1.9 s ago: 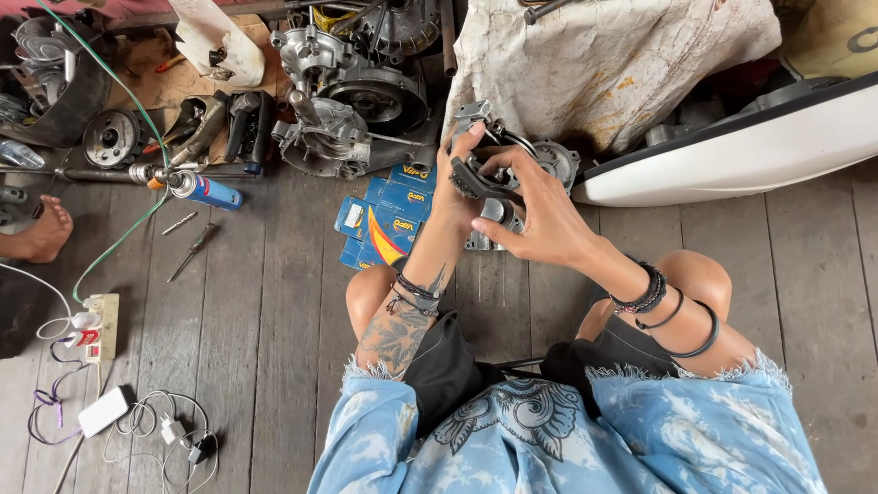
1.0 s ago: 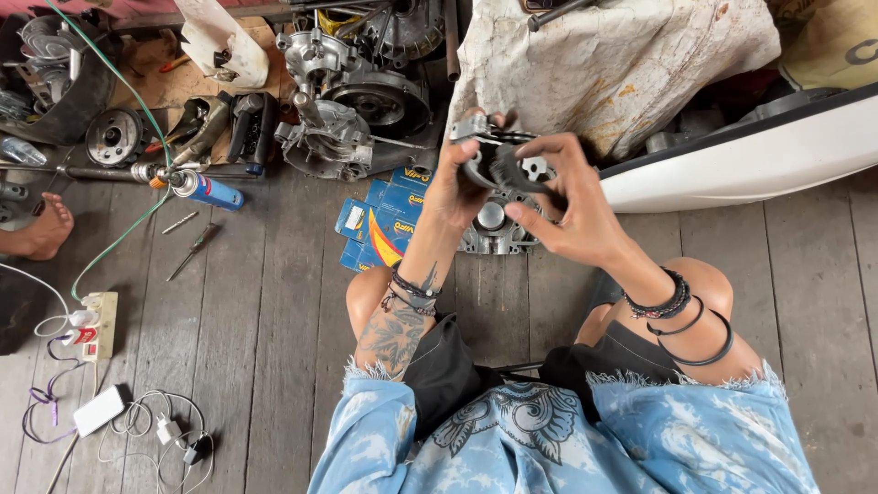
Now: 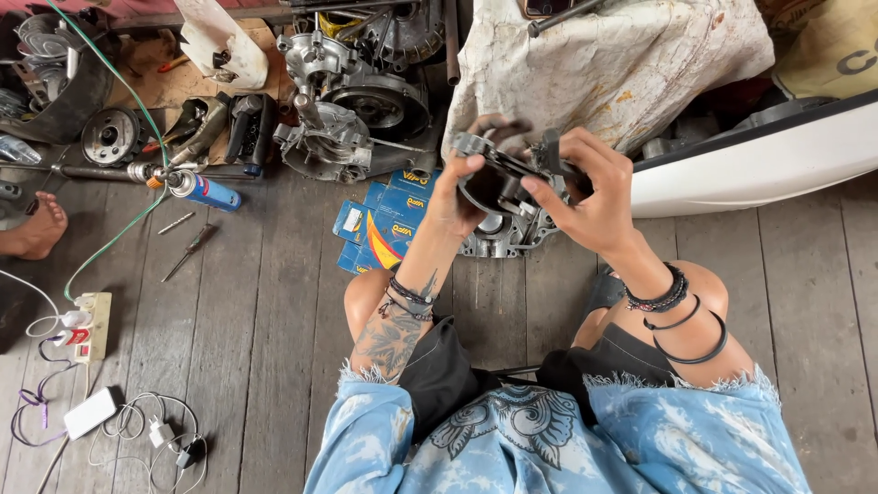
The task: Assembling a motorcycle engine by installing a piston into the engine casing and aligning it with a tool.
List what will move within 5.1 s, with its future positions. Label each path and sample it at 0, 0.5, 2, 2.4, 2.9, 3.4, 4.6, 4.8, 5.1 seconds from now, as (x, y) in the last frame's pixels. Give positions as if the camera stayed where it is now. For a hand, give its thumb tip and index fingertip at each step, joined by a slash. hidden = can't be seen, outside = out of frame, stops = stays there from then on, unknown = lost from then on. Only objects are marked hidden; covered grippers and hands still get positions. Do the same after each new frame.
small grey metal engine cover: (497, 173) (515, 195) (489, 164) (479, 159) (470, 152) (431, 154) (474, 141) (479, 145) (487, 143)
black-handled wire brush: (568, 172) (553, 188) (537, 202) (528, 225) (521, 227) (550, 167) (558, 158) (555, 175) (571, 159)
left hand: (479, 159)/(502, 124) (498, 165)/(527, 175) (458, 128)/(494, 137) (439, 133)/(482, 132) (431, 122)/(469, 123) (389, 107)/(439, 113) (449, 112)/(467, 132) (465, 115)/(476, 127) (477, 112)/(484, 113)
right hand: (518, 174)/(536, 166) (520, 189)/(515, 171) (529, 205)/(523, 200) (514, 202)/(502, 213) (509, 206)/(501, 216) (564, 176)/(544, 166) (557, 165)/(579, 159) (536, 176)/(561, 169) (560, 159)/(591, 157)

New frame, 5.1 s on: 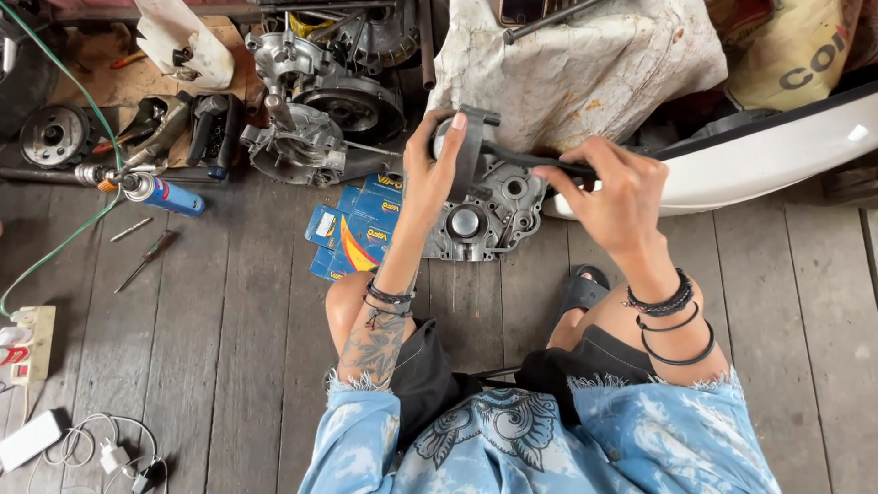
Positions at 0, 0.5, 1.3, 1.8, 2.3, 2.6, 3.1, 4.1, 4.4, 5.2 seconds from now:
small grey metal engine cover: (469, 148) (460, 156) (455, 157) (438, 150) (441, 153) (448, 158) (460, 160) (466, 173) (463, 172) (433, 144)
black-handled wire brush: (551, 165) (519, 196) (516, 188) (509, 185) (502, 194) (507, 190) (511, 196) (517, 197) (519, 204) (506, 196)
left hand: (460, 118)/(465, 119) (450, 118)/(455, 141) (442, 119)/(437, 158) (415, 114)/(412, 126) (423, 121)/(428, 127) (440, 123)/(437, 157) (449, 127)/(445, 156) (463, 138)/(456, 173) (460, 137)/(457, 169) (407, 114)/(404, 125)
right hand: (540, 165)/(570, 163) (509, 197)/(536, 197) (506, 192)/(536, 195) (515, 190)/(532, 186) (513, 201)/(513, 197) (516, 197)/(515, 191) (505, 198)/(511, 195) (524, 193)/(529, 210) (525, 201)/(531, 216) (521, 206)/(522, 197)

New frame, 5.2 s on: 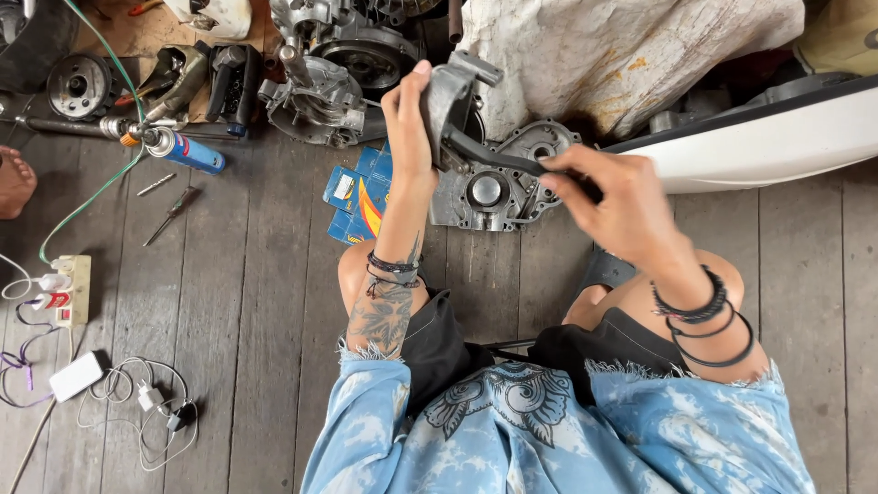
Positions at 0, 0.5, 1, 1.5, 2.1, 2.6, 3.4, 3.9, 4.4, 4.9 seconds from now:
black-handled wire brush: (531, 167) (526, 166) (531, 165) (538, 171) (532, 163) (552, 158) (536, 164) stops
left hand: (426, 71)/(424, 85) (422, 77)/(428, 76) (429, 78)/(439, 83) (436, 65)/(441, 87) (439, 79)/(455, 91) (429, 77)/(437, 71) (434, 79)/(454, 91) (440, 79)/(455, 102) (446, 83)/(463, 91) (444, 81)/(460, 96)

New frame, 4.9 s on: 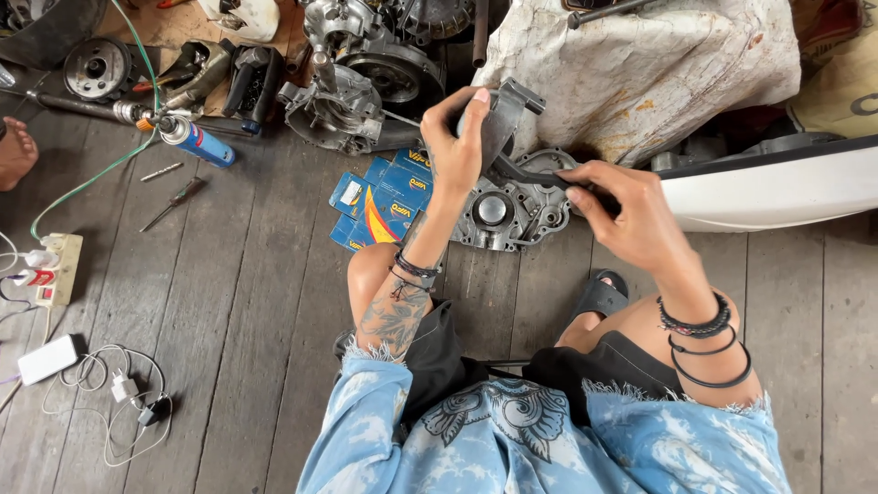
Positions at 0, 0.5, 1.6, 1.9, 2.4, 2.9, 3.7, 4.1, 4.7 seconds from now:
small grey metal engine cover: (499, 125) (495, 118) (508, 129) (506, 122) (502, 125) (489, 114) (523, 132) (510, 132) (533, 145)
black-handled wire brush: (557, 181) (566, 171) (562, 175) (560, 176) (576, 195) (614, 138) (612, 132) (606, 147) (599, 171)
left hand: (483, 93)/(494, 110) (475, 89)/(486, 112) (490, 96)/(503, 107) (485, 91)/(492, 116) (490, 89)/(501, 104) (468, 72)/(496, 92) (522, 98)/(518, 109) (512, 96)/(499, 111) (565, 133)/(547, 124)
right hand: (573, 191)/(564, 177) (574, 186)/(570, 173) (570, 187)/(566, 175) (567, 189)/(566, 178) (590, 203)/(587, 199) (616, 152)/(621, 133) (626, 132)/(629, 132) (609, 152)/(612, 145) (583, 163)/(586, 172)

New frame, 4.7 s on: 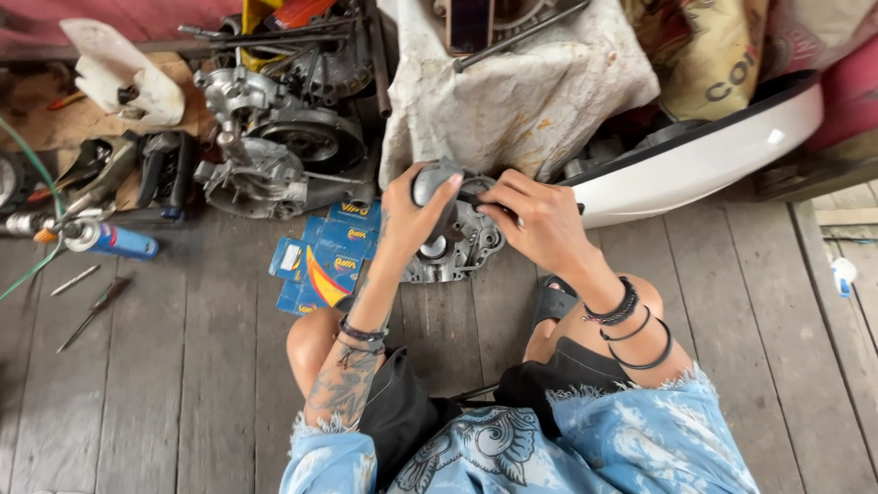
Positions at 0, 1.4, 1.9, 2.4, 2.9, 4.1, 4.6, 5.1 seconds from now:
small grey metal engine cover: (438, 189) (422, 190) (415, 185) (431, 191) (431, 190) (434, 200) stops
black-handled wire brush: (501, 202) (483, 228) (479, 216) (486, 204) (487, 203) (493, 240) (493, 243) (499, 242)
left hand: (461, 175)/(447, 168) (438, 184)/(434, 159) (438, 184)/(431, 164) (449, 186)/(441, 168) (449, 184)/(441, 169) (460, 201)/(449, 168) (455, 212)/(449, 174) (450, 215)/(445, 174)
right hand: (486, 197)/(490, 204) (474, 211)/(469, 234) (471, 211)/(467, 224) (471, 212)/(470, 226) (467, 211)/(469, 228) (476, 218)/(465, 245) (473, 221)/(474, 250) (477, 223)/(480, 252)

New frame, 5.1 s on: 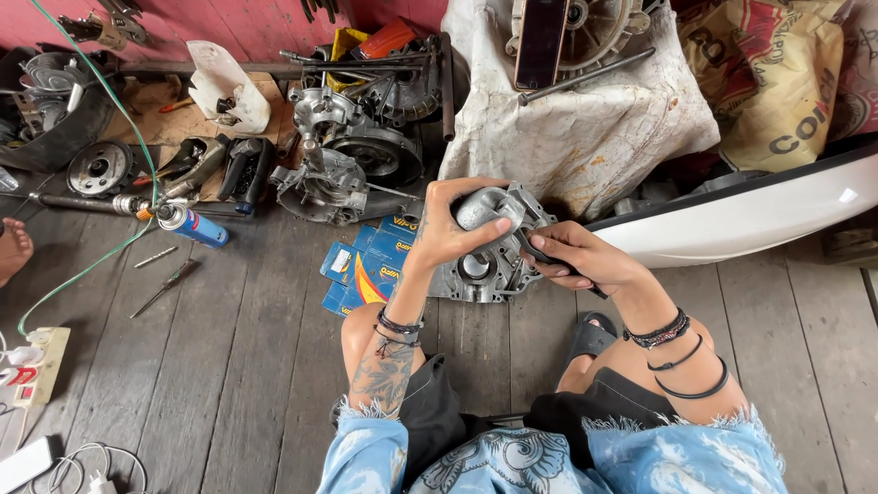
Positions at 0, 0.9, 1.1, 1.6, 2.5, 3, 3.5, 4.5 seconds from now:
small grey metal engine cover: (494, 214) (467, 193) (479, 202) (498, 212) (477, 193) (491, 204) stops
black-handled wire brush: (550, 259) (530, 255) (539, 255) (554, 263) (528, 220) (527, 231) (567, 207) (547, 225)
left hand: (510, 225)/(509, 189) (482, 203)/(477, 170) (499, 214)/(492, 179) (520, 223)/(516, 187) (481, 172)/(481, 162) (505, 184)/(500, 173) (505, 174)/(497, 171) (503, 189)/(497, 166)
right hand: (531, 239)/(530, 267) (531, 243)/(515, 262) (532, 237)/(517, 258) (532, 243)/(532, 262) (533, 227)/(525, 231) (522, 232)/(524, 229) (555, 202)/(562, 206) (535, 225)/(538, 230)

